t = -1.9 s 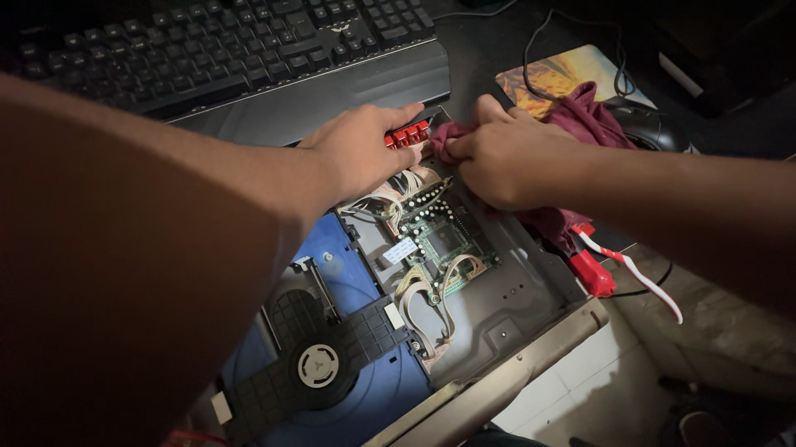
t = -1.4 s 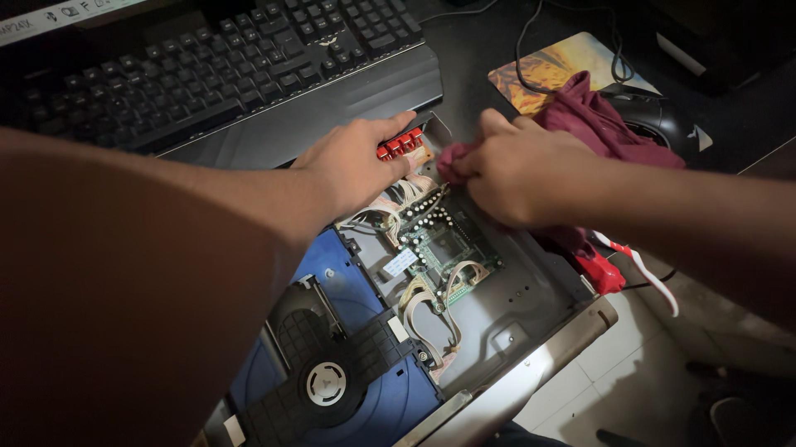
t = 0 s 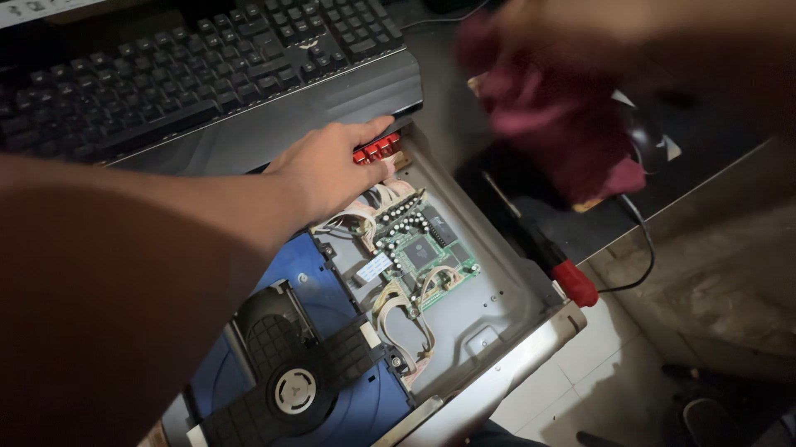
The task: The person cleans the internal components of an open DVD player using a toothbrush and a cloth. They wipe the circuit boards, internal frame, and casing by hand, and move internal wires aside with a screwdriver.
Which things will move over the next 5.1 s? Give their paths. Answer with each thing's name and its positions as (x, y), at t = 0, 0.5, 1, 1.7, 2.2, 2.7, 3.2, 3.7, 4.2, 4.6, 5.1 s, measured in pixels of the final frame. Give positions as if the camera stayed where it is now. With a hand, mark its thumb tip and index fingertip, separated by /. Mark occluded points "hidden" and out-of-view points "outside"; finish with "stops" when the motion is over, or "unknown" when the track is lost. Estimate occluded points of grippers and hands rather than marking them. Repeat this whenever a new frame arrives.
maroon cloth: (553, 118) (736, 58) (771, 348) (616, 302) (618, 246) (577, 235) (557, 283) (572, 319) (555, 316) (556, 261) (544, 243)
red-handled soldering iron: (547, 255) (547, 255) (547, 255) (518, 183) (491, 102) stops
right hand: (484, 116)/(471, 127) (579, 201)/(578, 205) (643, 297)/(640, 286) (538, 223)/(578, 210) (510, 126)/(551, 148) (503, 164)/(508, 147) (470, 243)/(455, 226) (499, 283)/(495, 278) (485, 267)/(476, 242) (465, 212)/(440, 206) (448, 189)/(438, 192)

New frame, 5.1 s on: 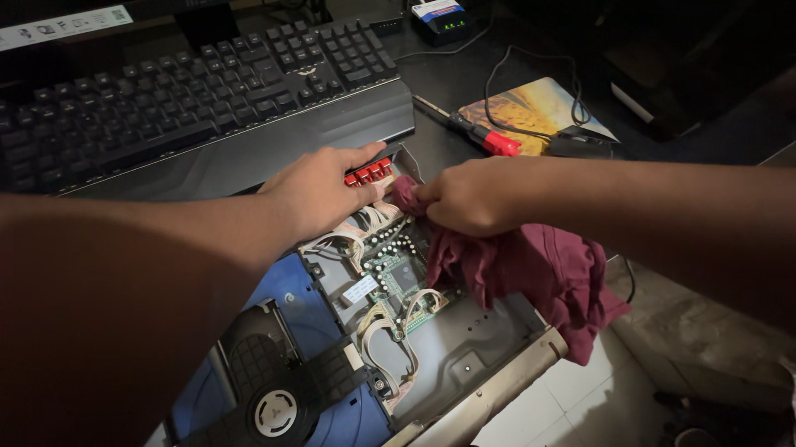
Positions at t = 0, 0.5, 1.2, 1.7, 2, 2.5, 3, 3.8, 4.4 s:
maroon cloth: (529, 267) (549, 292) (582, 350) (626, 423) (604, 436) (578, 446) (583, 405) (566, 415) (561, 439)
left hand: (375, 196)/(378, 144) (374, 196)/(375, 144) (373, 197)/(377, 147) (373, 197)/(377, 145) (372, 200)/(377, 146) (411, 231)/(408, 160) (450, 396)/(434, 333) (446, 424)/(446, 375) (447, 425)/(444, 379)
right hand: (435, 213)/(427, 216) (461, 247)/(447, 253) (495, 303)/(512, 318) (546, 380)/(557, 360) (512, 394)/(522, 365) (487, 384)/(476, 344) (481, 329)/(481, 293) (488, 367)/(516, 364) (478, 398)/(469, 378)

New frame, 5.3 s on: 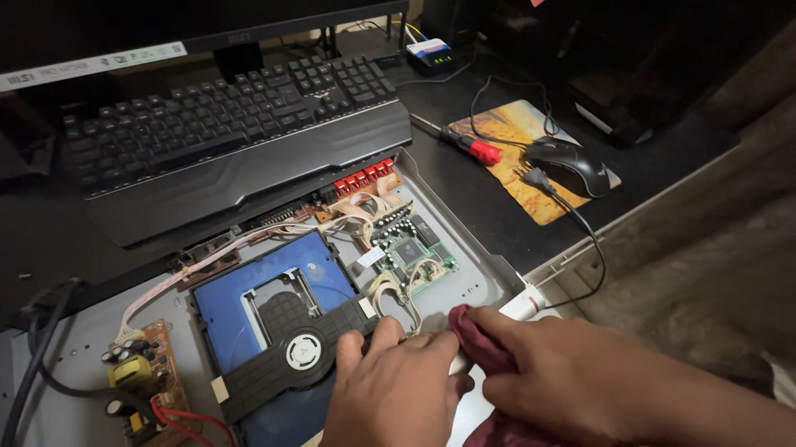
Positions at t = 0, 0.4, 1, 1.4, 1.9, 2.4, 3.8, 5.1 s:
maroon cloth: (495, 372) (550, 399) (486, 407) (527, 377) (526, 386) (584, 344) (529, 372) (524, 387)
left hand: (460, 388)/(446, 359) (462, 389)/(445, 364) (450, 402)/(440, 310) (429, 324)/(431, 281) (441, 338)/(416, 339) (453, 350)/(430, 326) (419, 426)/(369, 373) (415, 428)/(370, 391)
right hand: (494, 390)/(470, 323) (545, 373)/(535, 289) (492, 431)/(480, 327) (498, 335)/(479, 296) (460, 338)/(463, 330) (516, 329)/(508, 328) (435, 351)/(437, 348) (438, 353)/(409, 322)

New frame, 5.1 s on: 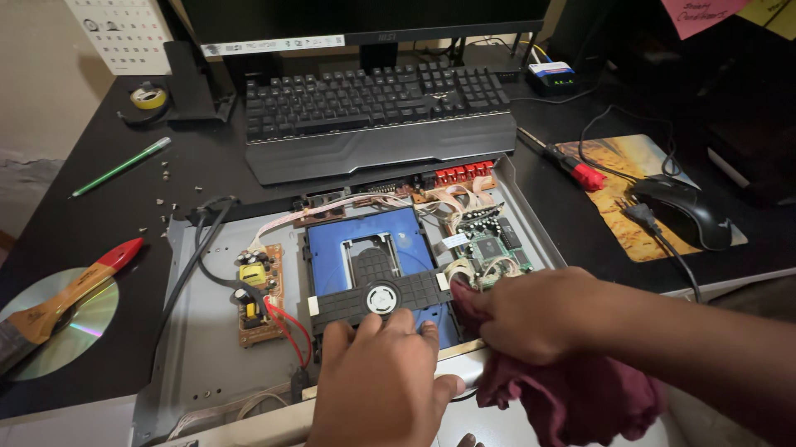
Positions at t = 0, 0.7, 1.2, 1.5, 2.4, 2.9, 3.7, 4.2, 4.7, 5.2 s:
maroon cloth: (572, 391) (569, 384) (620, 372) (644, 390) (617, 376) (628, 382) (634, 399) (591, 407) (590, 413) outside
left hand: (456, 388)/(424, 346) (452, 386)/(423, 348) (455, 393)/(427, 342) (454, 392)/(426, 342) (457, 388)/(426, 343) (457, 391)/(424, 340) (458, 388)/(429, 346) (447, 386)/(427, 352) (434, 386)/(433, 352) (403, 375)/(420, 345)
right hand: (494, 331)/(472, 303) (490, 321)/(488, 324) (569, 307)/(556, 329) (548, 343)/(563, 336) (531, 316)/(486, 295) (538, 343)/(509, 352) (548, 342)/(511, 329) (531, 357)/(521, 347) (518, 365)/(526, 362) (488, 372)/(471, 340)

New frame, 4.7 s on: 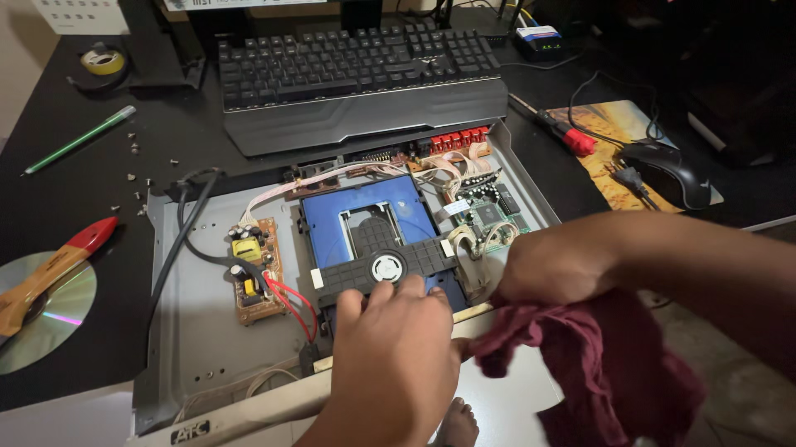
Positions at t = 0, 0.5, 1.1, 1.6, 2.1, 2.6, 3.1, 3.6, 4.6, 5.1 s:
maroon cloth: (591, 360) (514, 401) (449, 388) (489, 403) (576, 406) (501, 409) (542, 402) (545, 412) (534, 407) outside
left hand: (443, 348)/(439, 316) (412, 340)/(426, 310) (412, 341)/(420, 315) (448, 356)/(417, 325) (447, 359)/(416, 336) (448, 360)/(417, 325) (447, 361)/(413, 344) (444, 368)/(415, 335) (481, 329)/(507, 298) (493, 340)/(515, 307)
right hand: (522, 322)/(527, 318) (495, 330)/(472, 302) (443, 354)/(457, 310) (518, 396)/(494, 311) (575, 355)/(589, 285) (531, 415)/(528, 323) (566, 378)/(571, 303) (567, 402)/(558, 325) (561, 427)/(527, 322) (627, 374)/(595, 286)

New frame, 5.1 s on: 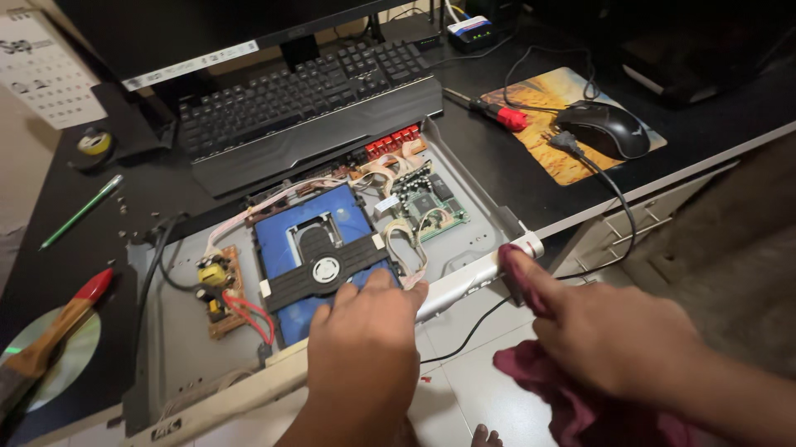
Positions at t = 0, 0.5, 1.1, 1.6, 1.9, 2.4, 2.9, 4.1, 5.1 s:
maroon cloth: (572, 395) (462, 404) (575, 388) (641, 404) (591, 407) (562, 401) (436, 416) (442, 402) (451, 407)
left hand: (402, 312)/(423, 281) (402, 327)/(418, 276) (391, 343)/(415, 286) (383, 338)/(411, 285) (380, 350)/(414, 289) (386, 356)/(410, 288) (386, 353)/(409, 290) (393, 358)/(406, 282) (395, 359)/(410, 286)
right hand: (541, 326)/(514, 252) (475, 374)/(458, 294) (537, 320)/(519, 252) (610, 333)/(605, 292) (575, 324)/(587, 249) (531, 318)/(534, 242) (448, 382)/(442, 296) (456, 380)/(445, 293) (465, 378)/(445, 295)

